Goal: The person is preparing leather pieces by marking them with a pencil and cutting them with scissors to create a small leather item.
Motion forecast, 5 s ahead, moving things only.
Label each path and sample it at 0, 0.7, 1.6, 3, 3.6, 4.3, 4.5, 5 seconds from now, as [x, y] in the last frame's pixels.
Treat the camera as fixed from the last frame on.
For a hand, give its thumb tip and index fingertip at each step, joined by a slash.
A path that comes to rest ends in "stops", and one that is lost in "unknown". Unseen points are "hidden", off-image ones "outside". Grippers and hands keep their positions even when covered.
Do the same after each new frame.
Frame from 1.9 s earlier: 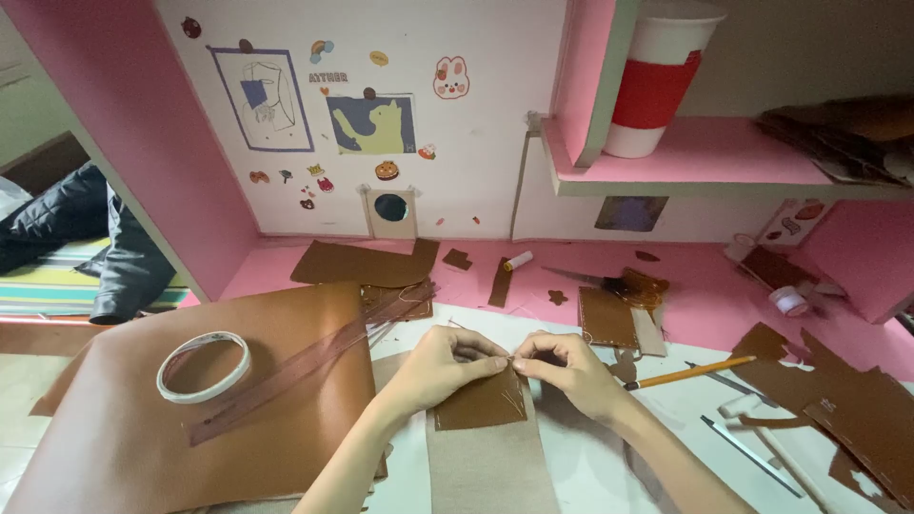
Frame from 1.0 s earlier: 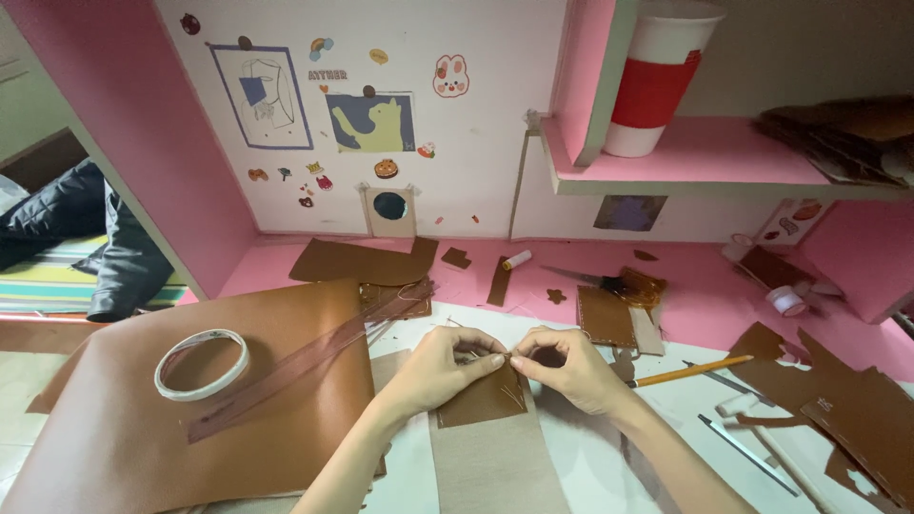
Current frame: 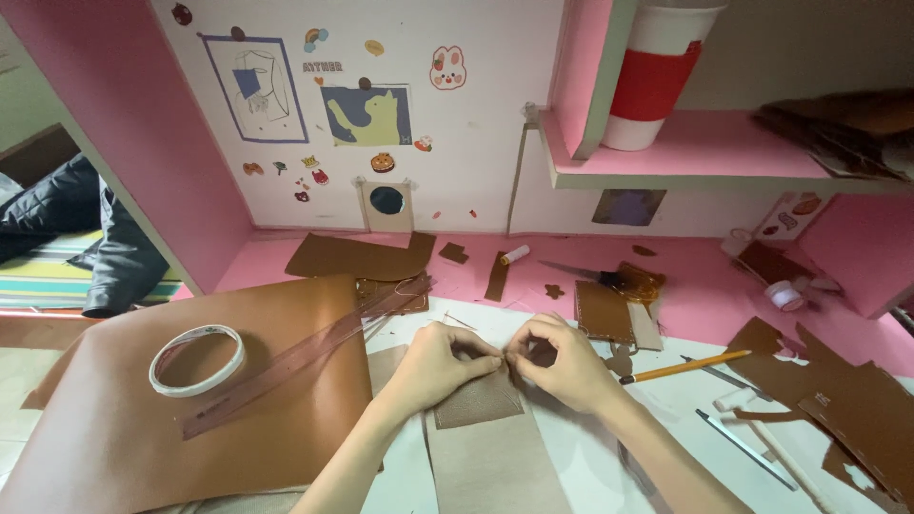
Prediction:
beige leather panel with stitched brown pocket: [488, 450] [480, 452] [473, 444] stops
sewing needle with white thread: [506, 354] [601, 277] [716, 264] [512, 353] [504, 354] [524, 326] [521, 326] [509, 344]
left hand: [500, 363]/[500, 356] [496, 368]/[502, 360] [484, 352]/[495, 351] [489, 371]/[491, 342] [492, 375]/[493, 343] [486, 348]/[486, 340] [482, 345]/[482, 338] [482, 341]/[486, 333]
right hand: [514, 362]/[513, 354] [615, 267]/[616, 271] [752, 247]/[754, 243] [540, 351]/[526, 351] [513, 351]/[511, 348] [531, 329]/[527, 325] [529, 331]/[525, 325] [521, 345]/[516, 338]

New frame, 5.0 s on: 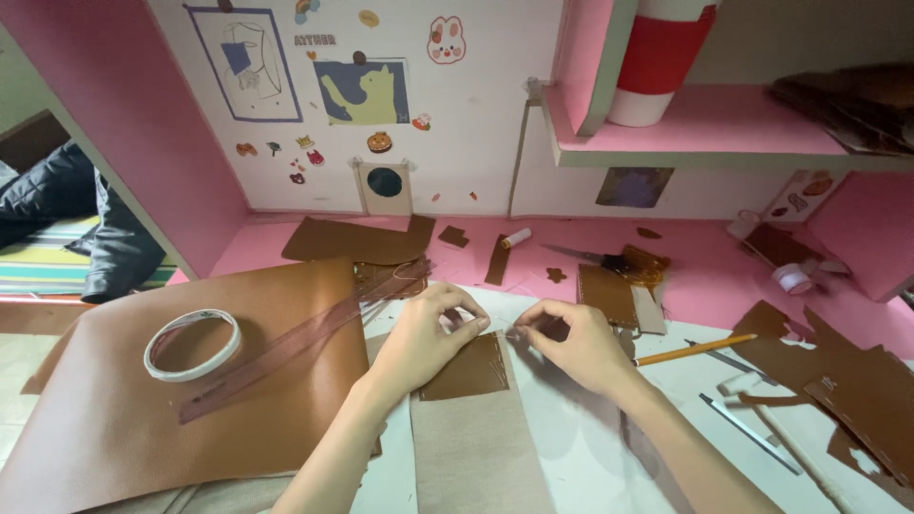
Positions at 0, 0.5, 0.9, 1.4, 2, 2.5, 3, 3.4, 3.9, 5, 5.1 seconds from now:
left hand: [481, 326]/[485, 318] [482, 329]/[485, 323] [482, 329]/[485, 323] [483, 328]/[486, 321] [482, 330]/[485, 322] [481, 353]/[488, 332] [492, 352]/[494, 343] [492, 353]/[497, 344] [492, 339]/[494, 331] stops
right hand: [520, 330]/[515, 322] [527, 341]/[520, 335] [523, 344]/[519, 337] [517, 338]/[514, 332] [513, 338]/[510, 330] [514, 338]/[509, 333] [509, 341]/[508, 337] [504, 347]/[504, 343] [507, 334]/[503, 333] [513, 331]/[512, 317] [501, 343]/[500, 329]

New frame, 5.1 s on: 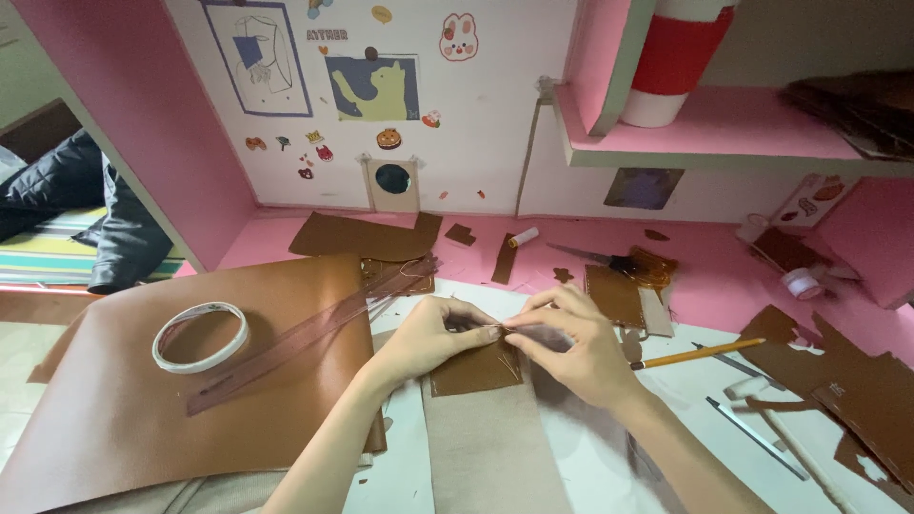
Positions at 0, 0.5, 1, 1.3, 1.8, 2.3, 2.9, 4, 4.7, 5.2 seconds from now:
sewing needle with white thread: [504, 328] [501, 336] [547, 294] [558, 281] [562, 278] [646, 247] [532, 347] [523, 315] [623, 273] [747, 264]
left hand: [503, 337]/[503, 328] [504, 344]/[504, 337] [501, 342]/[508, 330] [479, 328]/[493, 307] [504, 349]/[520, 337] [497, 357]/[504, 338] [497, 356]/[504, 339] [498, 354]/[503, 330] [495, 355]/[500, 337] [503, 350]/[499, 344]
right hand: [509, 339]/[509, 325] [510, 342]/[510, 338] [547, 294]/[551, 290] [562, 284]/[563, 281] [563, 282]/[566, 274] [676, 235]/[674, 234] [536, 356]/[533, 349] [533, 317]/[523, 305] [642, 249]/[636, 249] [792, 242]/[795, 234]

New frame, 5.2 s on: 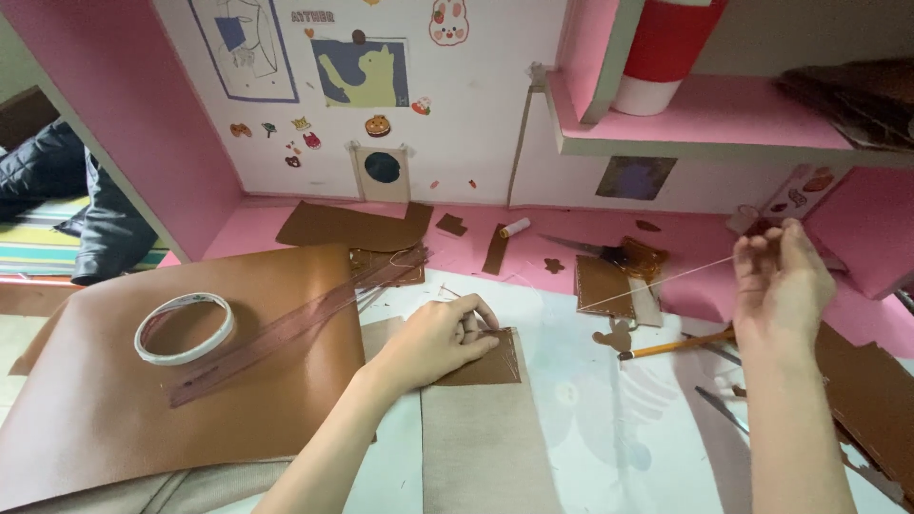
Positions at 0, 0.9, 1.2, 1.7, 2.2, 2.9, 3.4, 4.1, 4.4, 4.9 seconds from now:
sewing needle with white thread: [737, 256] [746, 274] [609, 262] [516, 329] [510, 324] [510, 326] [508, 328] [506, 326] [508, 326] [516, 317]
left hand: [493, 342]/[488, 335] [485, 346]/[487, 343] [486, 347]/[489, 338] [487, 346]/[492, 330] [488, 345]/[491, 328] [489, 345]/[492, 326] [487, 345]/[492, 327] [497, 352]/[494, 329] [500, 343]/[495, 336] [486, 321]/[486, 315]
right hand: [782, 234]/[785, 225] [791, 239]/[790, 234] [626, 242]/[616, 245] [536, 323]/[525, 329] [524, 318]/[523, 319] [532, 318]/[523, 323] [529, 322]/[520, 326] [510, 326]/[509, 314] [509, 327]/[510, 318] [525, 324]/[525, 311]

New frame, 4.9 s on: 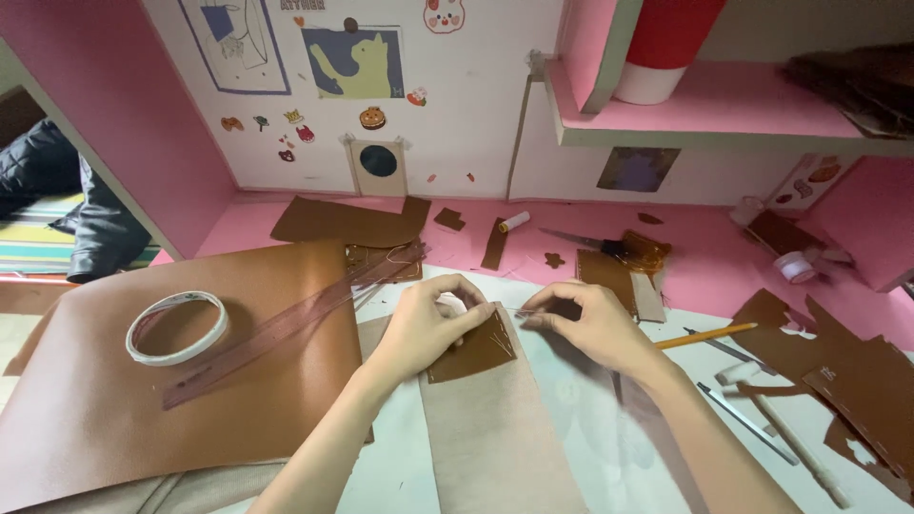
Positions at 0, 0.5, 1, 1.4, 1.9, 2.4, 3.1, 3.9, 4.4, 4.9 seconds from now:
sewing needle with white thread: [516, 313] [504, 321] [501, 318] [510, 319] [530, 298] [511, 305] [494, 315] [347, 234] [169, 218] [216, 308]
left hand: [485, 317]/[485, 312] [487, 335]/[488, 328] [474, 331]/[472, 329] [477, 305]/[471, 304] [490, 312]/[502, 303] [496, 337]/[499, 288] [490, 309]/[489, 297] [327, 209]/[331, 204] [134, 195]/[149, 212] [202, 287]/[210, 306]
right hand: [525, 320]/[525, 307] [508, 333]/[509, 314] [510, 330]/[508, 318] [524, 323]/[520, 309] [537, 291]/[536, 311] [522, 301]/[514, 307] [500, 329]/[494, 326] [480, 355]/[515, 266] [484, 352]/[501, 269] [493, 310]/[494, 311]

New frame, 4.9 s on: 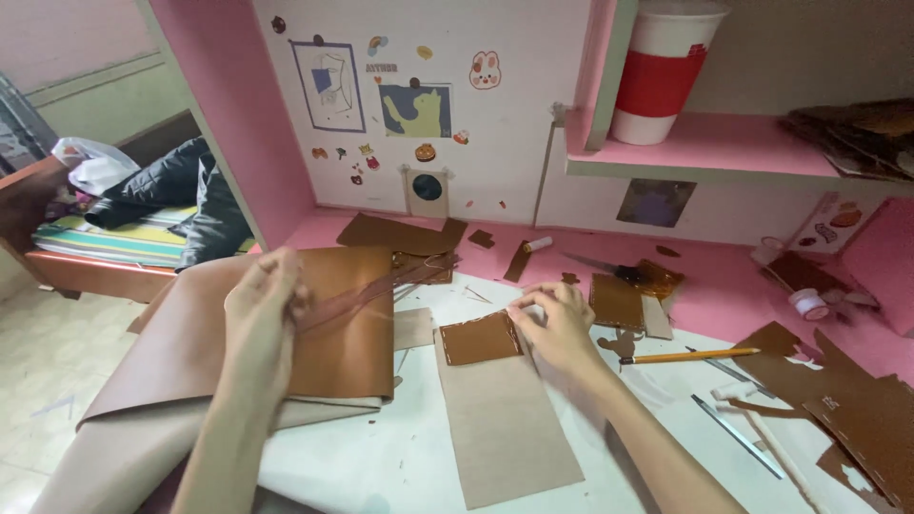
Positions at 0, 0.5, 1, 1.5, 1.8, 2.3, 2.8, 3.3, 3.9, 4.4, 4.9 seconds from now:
beige leather panel with stitched brown pocket: [500, 403] [496, 408] [496, 409] [492, 394] [487, 380] [473, 336] [457, 356] [521, 329] [513, 341] [495, 352] [493, 355]
sewing needle with white thread: [296, 271] [321, 493] [355, 465] [390, 434] [526, 208] outside [498, 37] outside [515, 253] [489, 257] [482, 260]
left hand: [290, 255]/[292, 269] [293, 488]/outside unknown
right hand: [508, 313]/[511, 315] [512, 320]/[519, 325] [517, 321]/[523, 324] [516, 313]/[518, 319] [513, 311]/[497, 330] [486, 377]/[476, 390] [482, 366]/[467, 360] [531, 302]/[531, 295] [521, 318]/[518, 294] [529, 318]/[532, 294] [524, 323]/[519, 304]

